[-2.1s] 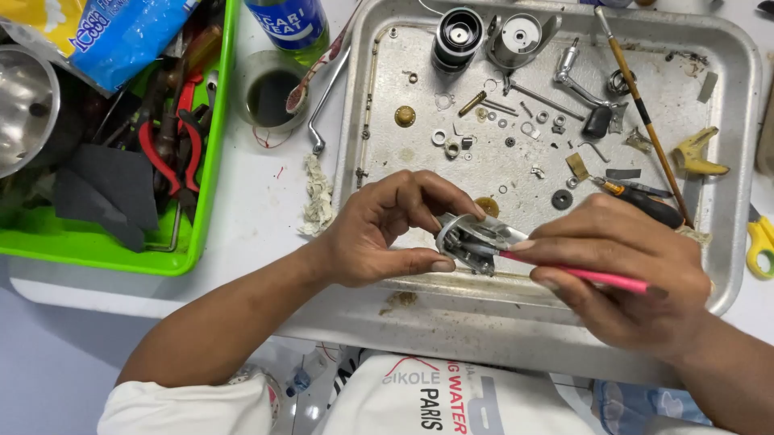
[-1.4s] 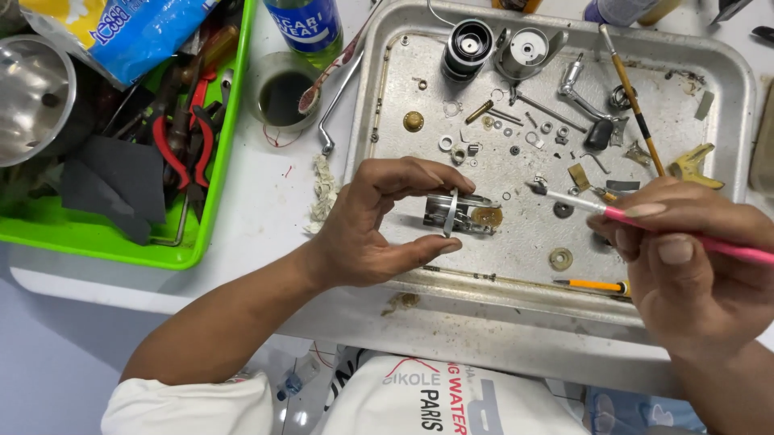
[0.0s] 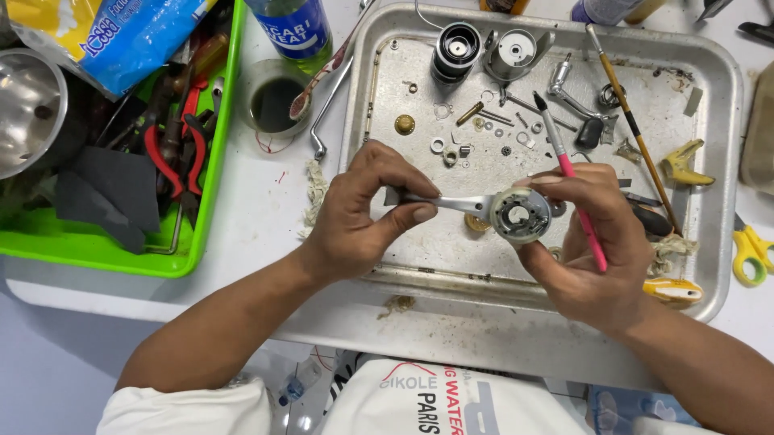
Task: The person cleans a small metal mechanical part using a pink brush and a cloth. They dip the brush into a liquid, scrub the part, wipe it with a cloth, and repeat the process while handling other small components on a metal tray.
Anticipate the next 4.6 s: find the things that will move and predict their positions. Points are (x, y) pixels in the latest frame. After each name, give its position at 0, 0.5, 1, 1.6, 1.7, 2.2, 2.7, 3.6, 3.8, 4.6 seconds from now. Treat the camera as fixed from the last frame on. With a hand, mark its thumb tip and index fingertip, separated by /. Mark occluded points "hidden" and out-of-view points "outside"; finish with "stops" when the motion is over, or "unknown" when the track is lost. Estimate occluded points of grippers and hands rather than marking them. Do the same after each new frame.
silver fishing reel body: (498, 210) (475, 204) (449, 222) (440, 213) (439, 213) (440, 214) (445, 214) (456, 219) (456, 219) (457, 245)
pink-handled brush: (571, 181) (563, 181) (575, 203) (523, 217) (522, 217) (527, 215) (619, 243) (517, 285) (520, 289) (551, 275)
left hand: (433, 209)/(430, 193) (401, 204)/(424, 208) (398, 207)/(422, 202) (395, 188)/(415, 183) (396, 188)/(414, 183) (398, 188)/(419, 182) (401, 189)/(422, 182) (421, 211)/(439, 198) (417, 207)/(435, 195) (410, 214)/(442, 217)
right hand: (513, 233)/(547, 185) (509, 238)/(540, 180) (552, 204)/(546, 194) (515, 226)/(510, 216) (516, 225)/(513, 216) (517, 224)/(513, 215) (602, 248)/(598, 238) (491, 275)/(522, 278) (495, 283)/(523, 278) (539, 283)/(515, 272)

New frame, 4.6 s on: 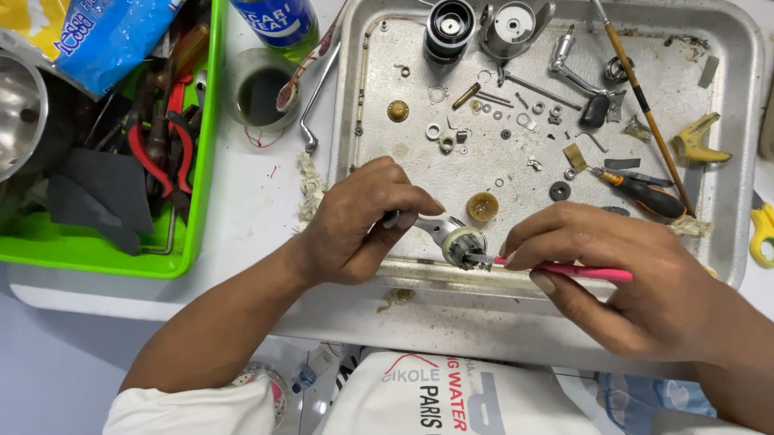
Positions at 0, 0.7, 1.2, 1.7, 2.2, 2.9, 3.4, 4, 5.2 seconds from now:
silver fishing reel body: (451, 238) (459, 223) (458, 217) (457, 227) (456, 221) (452, 208) (448, 214) (451, 217) (467, 195)
pink-handled brush: (550, 267) (531, 275) (532, 259) (564, 274) (546, 269) (529, 267) (526, 281) (559, 299) (568, 279)
left hand: (402, 206)/(434, 209) (432, 230)/(454, 199) (425, 226)/(446, 200) (415, 211)/(431, 196) (422, 216)/(435, 202) (418, 208)/(436, 190) (412, 198)/(425, 173) (398, 177)/(419, 156) (398, 191)/(406, 187)
right hand: (538, 276)/(512, 265) (527, 281)/(516, 270) (517, 263)/(514, 246) (545, 279)/(534, 264) (519, 276)/(521, 258) (507, 268)/(522, 261) (505, 287)/(520, 277) (535, 292)/(539, 280) (553, 279)/(549, 264)

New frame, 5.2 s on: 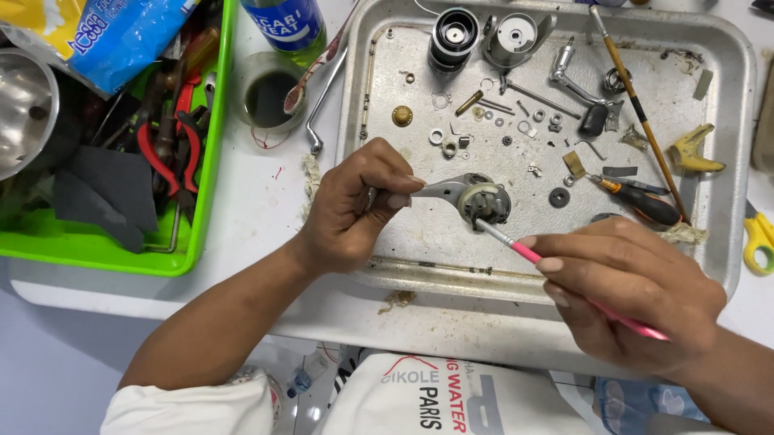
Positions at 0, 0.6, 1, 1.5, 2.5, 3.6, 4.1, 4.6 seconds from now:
silver fishing reel body: (469, 197) (474, 190) (469, 187) (471, 191) (459, 192) (457, 203) (457, 209) (458, 209)
pink-handled brush: (568, 279) (598, 262) (590, 255) (578, 259) (524, 259) (595, 245) (593, 250) (601, 247)
left hand: (402, 192)/(410, 188) (405, 200)/(412, 212) (401, 220)/(427, 216) (416, 240)/(438, 231) (416, 223)/(447, 205) (397, 178)/(415, 154) (402, 183)/(419, 162) (403, 183)/(420, 164)
right hand: (554, 279)/(550, 264) (584, 258)/(573, 242) (572, 251)/(563, 237) (557, 253)/(560, 246) (497, 263)/(521, 252) (589, 244)/(576, 223) (578, 248)/(558, 237) (588, 242)/(563, 232)

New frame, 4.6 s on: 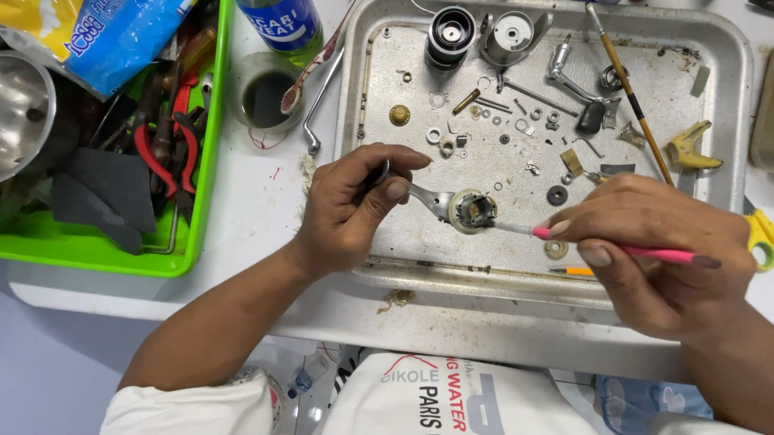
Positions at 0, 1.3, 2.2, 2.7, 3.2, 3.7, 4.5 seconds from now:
silver fishing reel body: (456, 208) (455, 223) (456, 223) (478, 237) stops
pink-handled brush: (599, 244) (612, 147) (523, 147) (514, 194) (513, 208) (514, 209) (679, 177)
left hand: (400, 182)/(418, 162) (394, 189)/(413, 186) (394, 201)/(414, 200) (414, 199)/(425, 208) (416, 207)/(433, 215) (435, 230)/(443, 213) (433, 224)/(435, 206)
right hand: (585, 239)/(561, 229) (601, 166)/(580, 150) (506, 220)/(499, 147) (508, 261)/(491, 200) (500, 268)/(487, 215) (493, 261)/(496, 220) (709, 183)/(661, 166)

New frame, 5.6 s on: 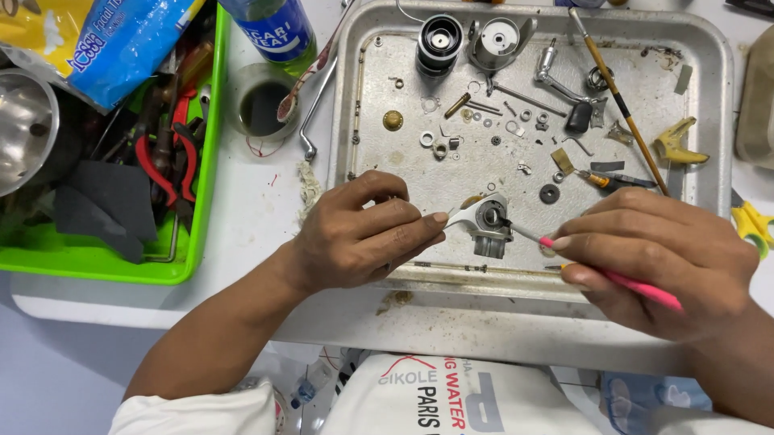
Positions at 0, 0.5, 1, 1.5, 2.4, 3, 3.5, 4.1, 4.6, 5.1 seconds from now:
silver fishing reel body: (481, 221) (481, 219) (455, 170) (444, 160) (437, 138) (412, 118) (414, 132) (446, 164) (451, 170) (453, 171)
pink-handled brush: (589, 262) (650, 204) (657, 214) (625, 225) (519, 192) (521, 192) (531, 190) (585, 235) (518, 239) (509, 242)
left hand: (440, 232)/(442, 217) (435, 223)/(428, 206) (411, 200)/(411, 194) (397, 175)/(392, 197) (383, 157)/(404, 174) (391, 169)/(395, 177) (407, 185)/(400, 187) (436, 220)/(427, 223) (438, 223)/(426, 230) (441, 227)/(425, 232)
right hand: (567, 268)/(567, 237) (669, 206)/(626, 194) (697, 209)/(644, 205) (629, 223)/(598, 208) (507, 196)/(502, 192) (509, 195)/(505, 189) (519, 192)/(518, 187) (575, 238)/(568, 218) (508, 234)/(502, 226) (501, 236)/(491, 231)

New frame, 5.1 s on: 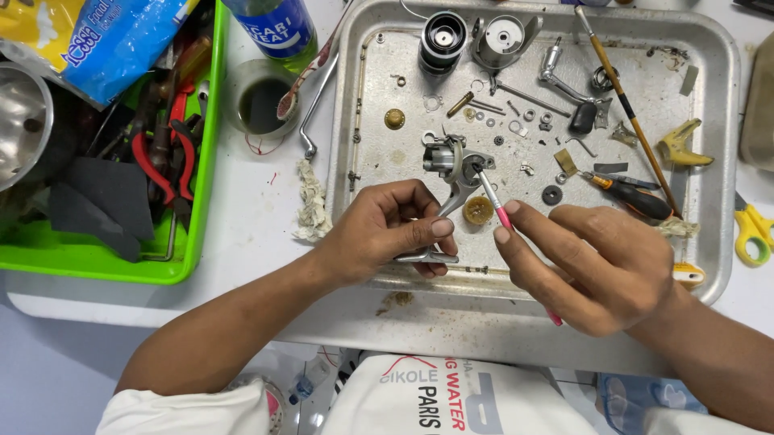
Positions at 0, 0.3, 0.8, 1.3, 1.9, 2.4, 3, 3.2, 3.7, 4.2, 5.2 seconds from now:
silver fishing reel body: (460, 170) (460, 170) (469, 186) (466, 193) (468, 197) (467, 196) (465, 182) (462, 178) (464, 177) (460, 174) (465, 189)
pink-handled brush: (518, 244) (522, 243) (604, 214) (610, 221) (610, 239) (616, 237) (574, 252) (547, 258) (540, 264) (530, 264) (606, 234)
right hand: (509, 237)/(499, 233) (512, 245)/(505, 229) (592, 215)/(577, 211) (596, 221)/(579, 213) (589, 240)/(570, 224) (602, 235)/(578, 224) (566, 252)/(547, 228) (532, 248)/(519, 235) (532, 264)/(519, 240) (525, 261)/(512, 243) (593, 233)/(574, 220)

